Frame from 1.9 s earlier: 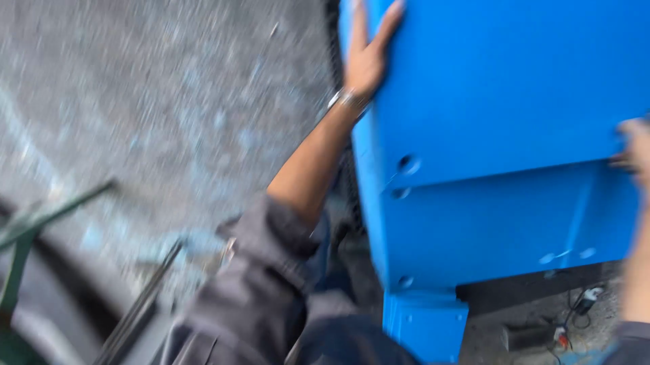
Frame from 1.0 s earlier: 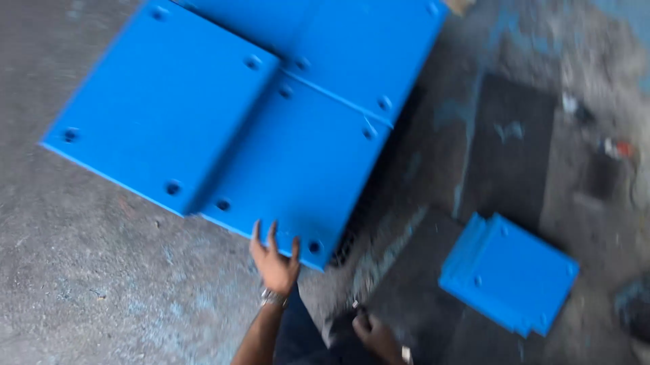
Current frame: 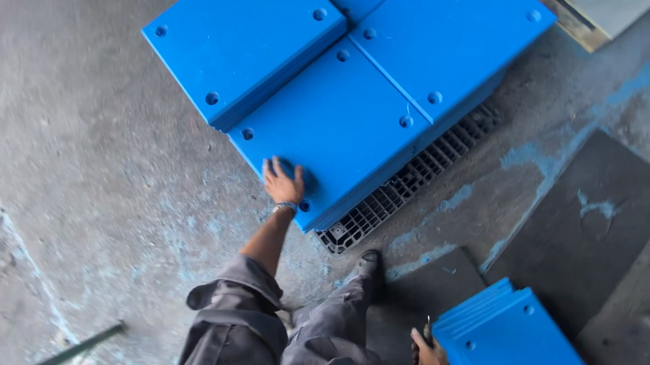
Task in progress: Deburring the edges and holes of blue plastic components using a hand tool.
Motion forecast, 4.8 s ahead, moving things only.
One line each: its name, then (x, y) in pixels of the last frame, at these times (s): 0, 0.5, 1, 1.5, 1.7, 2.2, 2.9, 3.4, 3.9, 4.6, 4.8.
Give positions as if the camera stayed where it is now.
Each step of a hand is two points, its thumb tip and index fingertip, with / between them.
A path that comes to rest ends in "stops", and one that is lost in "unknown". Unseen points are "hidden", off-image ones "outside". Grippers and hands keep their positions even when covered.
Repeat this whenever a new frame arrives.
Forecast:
hand deburring tool: (428, 333) (382, 183) (351, 115) (356, 107) (342, 101) (344, 121) outside outside outside outside outside
blue plastic plate with four holes: (244, 41) (244, 41) (258, 54) (271, 47) (254, 50) (222, 62) hidden hidden hidden hidden hidden
left hand: (299, 166)/(272, 155) (217, 124)/(185, 126) (201, 114)/(179, 120) (206, 111)/(186, 114) (195, 113)/(173, 121) (185, 117)/(163, 126) (463, 258)/(466, 242) outside (497, 359)/outside (494, 356)/outside (493, 358)/outside
right hand: (414, 325)/(420, 322) (368, 176)/(368, 182) (351, 90)/(351, 99) (348, 95)/(358, 90) (334, 88)/(342, 83) (341, 108)/(342, 109) outside outside outside outside outside

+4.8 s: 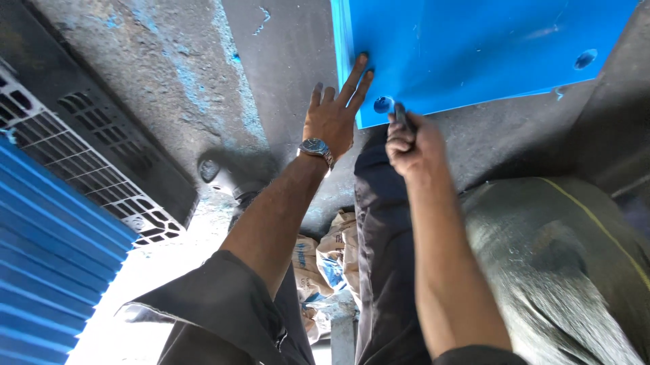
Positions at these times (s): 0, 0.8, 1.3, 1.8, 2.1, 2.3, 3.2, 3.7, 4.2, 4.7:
hand deburring tool: (403, 121) (540, 99) (522, 109) (532, 99) (526, 93) (544, 87) (546, 91) (537, 86) outside outside
left hand: (338, 117)/(368, 75) (400, 84)/outside (404, 84)/outside (402, 84)/outside (402, 81)/outside (401, 82)/outside (403, 82)/outside (401, 81)/outside (389, 47)/outside (445, 46)/outside
right hand: (399, 113)/(386, 120) (538, 103)/(552, 107) (516, 106)/(512, 129) (538, 90)/(525, 94) (524, 95)/(514, 104) (535, 84)/(533, 102) (542, 93)/(536, 112) (531, 88)/(536, 107) outside outside

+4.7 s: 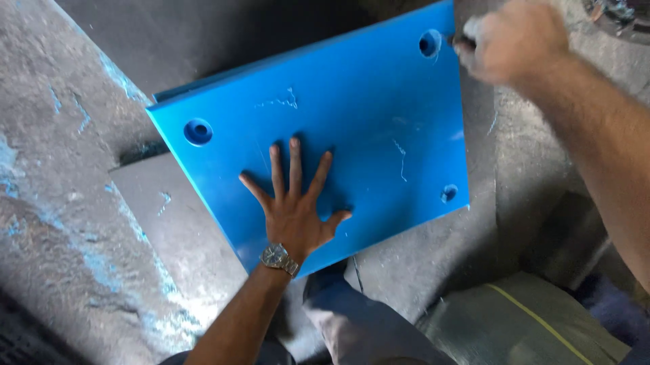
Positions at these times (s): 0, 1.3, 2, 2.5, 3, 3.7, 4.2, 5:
hand deburring tool: (462, 43) hidden (427, 11) (193, 94) (206, 124) (341, 52) (486, 168) (398, 230)
blue plastic plate with four holes: (330, 140) (330, 140) (330, 140) (330, 140) (330, 140) (330, 140) (324, 152) (311, 189)
left hand: (350, 218)/(329, 155) (348, 195)/(320, 139) (338, 186)/(312, 134) (245, 161)/(180, 141) (251, 159)/(182, 137) (252, 164)/(186, 138) (232, 140)/(168, 122) (348, 248)/(360, 221)
right hand: (459, 45)/(481, 44) (430, 14)/(449, 20) (404, 18)/(423, 19) (196, 101)/(199, 78) (213, 130)/(231, 120) (322, 87)/(347, 55) (470, 170)/(485, 177) (392, 239)/(403, 225)

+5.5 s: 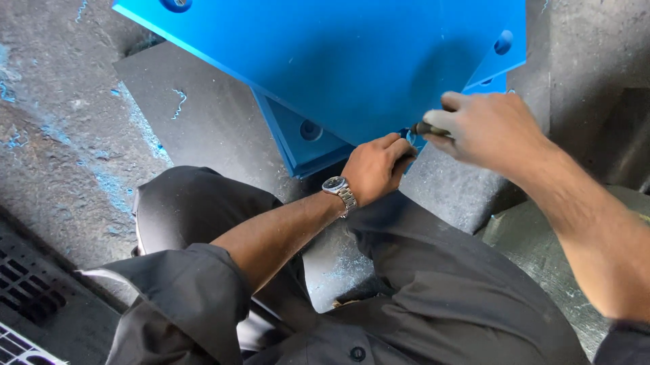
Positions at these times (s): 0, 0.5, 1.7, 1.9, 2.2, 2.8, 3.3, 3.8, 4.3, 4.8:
hand deburring tool: (431, 129) (418, 134) (418, 135) (423, 142) (428, 145) (431, 144) (442, 142) (425, 146) (415, 167) (413, 142)
blue plastic plate with four holes: (340, 46) (303, 65) stops
left hand: (410, 161)/(408, 154) (342, 132)/(388, 89) (347, 123)/(390, 85) (348, 119)/(389, 88) (344, 121)/(390, 86) (349, 121)/(382, 88) (347, 123)/(384, 90) (349, 121)/(386, 91) (344, 121)/(382, 88) (350, 124)/(386, 92)
right hand: (428, 143)/(435, 127) (418, 142)/(432, 128) (419, 145)/(433, 128) (421, 151)/(448, 148) (425, 153)/(448, 158) (431, 143)/(446, 153) (434, 154)/(441, 148) (427, 155)/(454, 152) (411, 169)/(422, 187) (418, 158)/(430, 140)

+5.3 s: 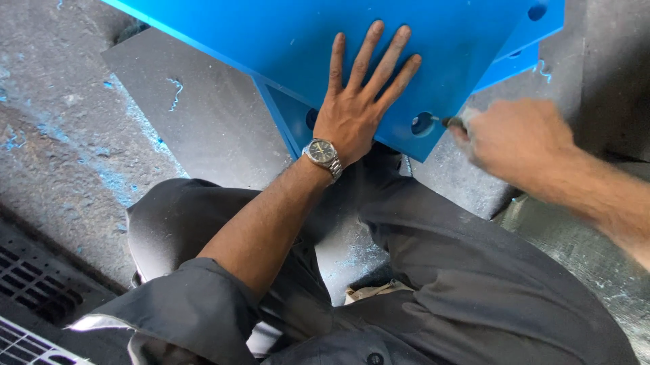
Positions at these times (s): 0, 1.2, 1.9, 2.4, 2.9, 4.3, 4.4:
hand deburring tool: (454, 124) (430, 166) hidden hidden hidden outside outside
blue plastic plate with four holes: (340, 35) outside (274, 221) hidden outside outside outside
left hand: (367, 98)/(417, 61) outside (112, 269)/(98, 244) outside outside outside outside
right hand: (452, 135)/(480, 135) (416, 163)/(414, 175) (436, 248)/(406, 207) unknown

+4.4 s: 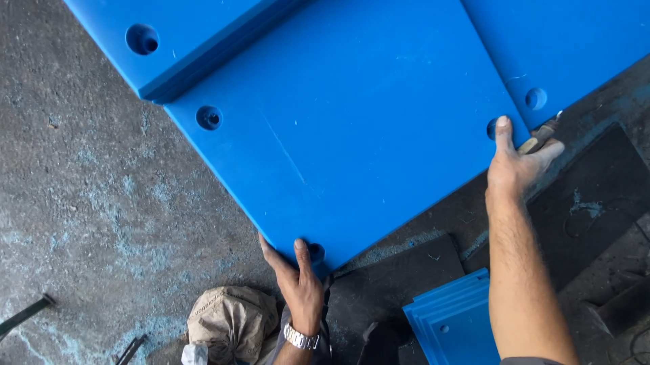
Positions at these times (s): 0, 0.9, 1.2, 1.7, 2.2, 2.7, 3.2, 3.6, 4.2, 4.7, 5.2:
hand deburring tool: (538, 137) outside outside outside outside outside outside outside outside outside outside
left hand: (297, 244)/(255, 233) outside (497, 361)/(497, 348) (515, 359)/(553, 361) (510, 356)/(551, 361) (512, 357)/(553, 362) (522, 362)/(562, 361) (542, 347)/(577, 362) (546, 349)/(578, 362) (547, 349)/(576, 360) (550, 357)/outside
right hand: (501, 127)/(540, 135) outside outside outside outside outside outside outside outside outside outside

